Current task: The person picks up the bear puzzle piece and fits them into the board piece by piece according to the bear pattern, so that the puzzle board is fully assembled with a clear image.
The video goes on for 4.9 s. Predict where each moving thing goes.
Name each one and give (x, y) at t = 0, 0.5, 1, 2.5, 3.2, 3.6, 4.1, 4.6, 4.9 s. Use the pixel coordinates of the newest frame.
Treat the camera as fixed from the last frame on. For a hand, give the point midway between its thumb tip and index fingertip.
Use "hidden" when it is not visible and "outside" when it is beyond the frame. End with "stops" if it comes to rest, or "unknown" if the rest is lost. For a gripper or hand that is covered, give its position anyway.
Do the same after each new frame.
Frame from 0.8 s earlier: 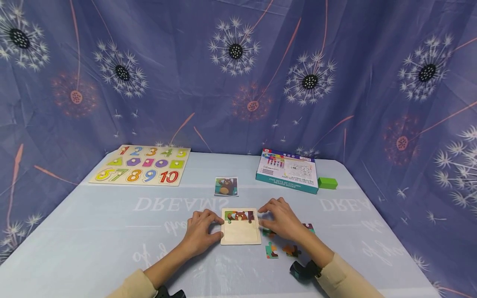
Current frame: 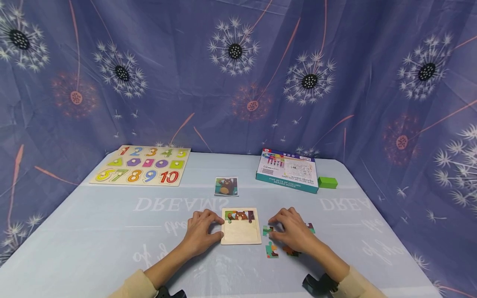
teal and green jigsaw edge piece: (268, 231) (268, 231) (269, 230) (245, 225) (232, 226) stops
right hand: (270, 233) (271, 235) (272, 236) (247, 226) (234, 227) stops

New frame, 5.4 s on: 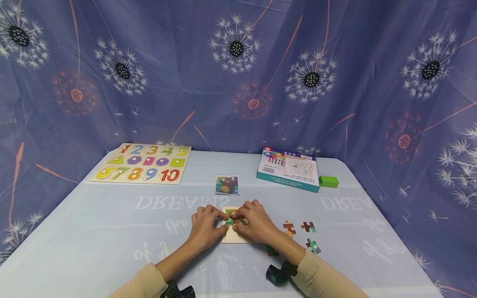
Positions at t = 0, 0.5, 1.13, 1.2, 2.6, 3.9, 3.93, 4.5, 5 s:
brown and orange bear torso jigsaw piece: (289, 227) (289, 227) (289, 227) (289, 227) (289, 227) (290, 227) (290, 227) (279, 225) (263, 221)
right hand: (233, 225) (233, 226) (236, 224) (238, 223) (291, 231) (294, 232) (294, 232) (282, 229) (266, 225)

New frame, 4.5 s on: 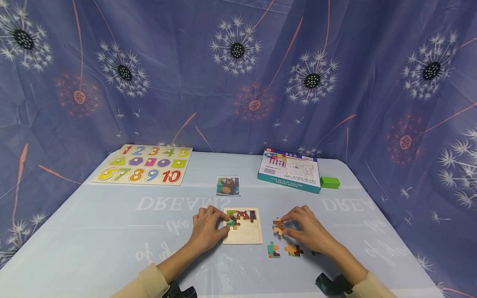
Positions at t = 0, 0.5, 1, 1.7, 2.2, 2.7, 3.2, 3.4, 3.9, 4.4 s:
brown and orange bear torso jigsaw piece: (279, 226) (264, 222) (250, 224) (242, 223) stops
right hand: (283, 230) (267, 226) (253, 225) (247, 226) stops

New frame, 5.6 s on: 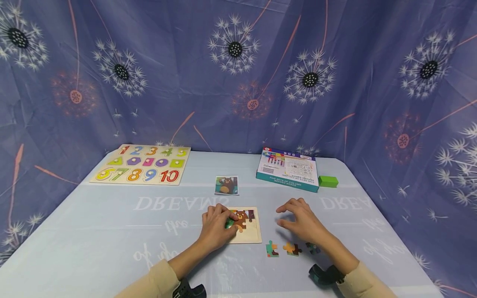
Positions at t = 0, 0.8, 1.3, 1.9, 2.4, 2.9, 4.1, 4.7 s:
dark brown and teal jigsaw edge piece: hidden (308, 226) (308, 227) (308, 227) (307, 227) (299, 224) (266, 218) (258, 219)
right hand: (279, 221) (307, 229) (314, 230) (315, 230) (314, 230) (306, 227) (272, 223) (264, 223)

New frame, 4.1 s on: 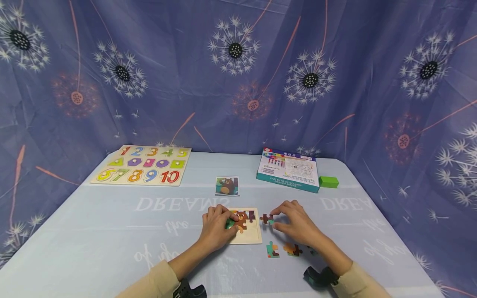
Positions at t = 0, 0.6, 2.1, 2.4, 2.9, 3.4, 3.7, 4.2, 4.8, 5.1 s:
dark brown and teal jigsaw edge piece: (267, 219) (259, 220) (252, 223) stops
left hand: (237, 226) (237, 227) (237, 227) (237, 227) (245, 226) stops
right hand: (272, 224) (264, 224) (256, 228) stops

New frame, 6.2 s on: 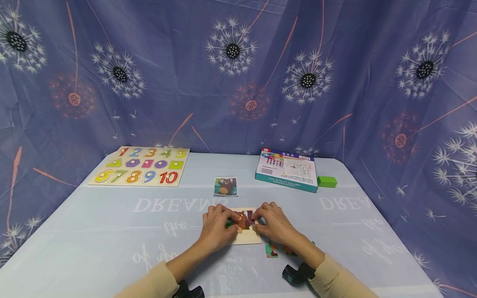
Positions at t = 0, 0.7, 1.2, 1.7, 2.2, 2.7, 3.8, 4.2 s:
left hand: (237, 226) (225, 235) (223, 238) stops
right hand: (254, 226) (254, 226) (254, 227) (254, 227) (258, 226) (267, 234) (275, 255) (276, 256)

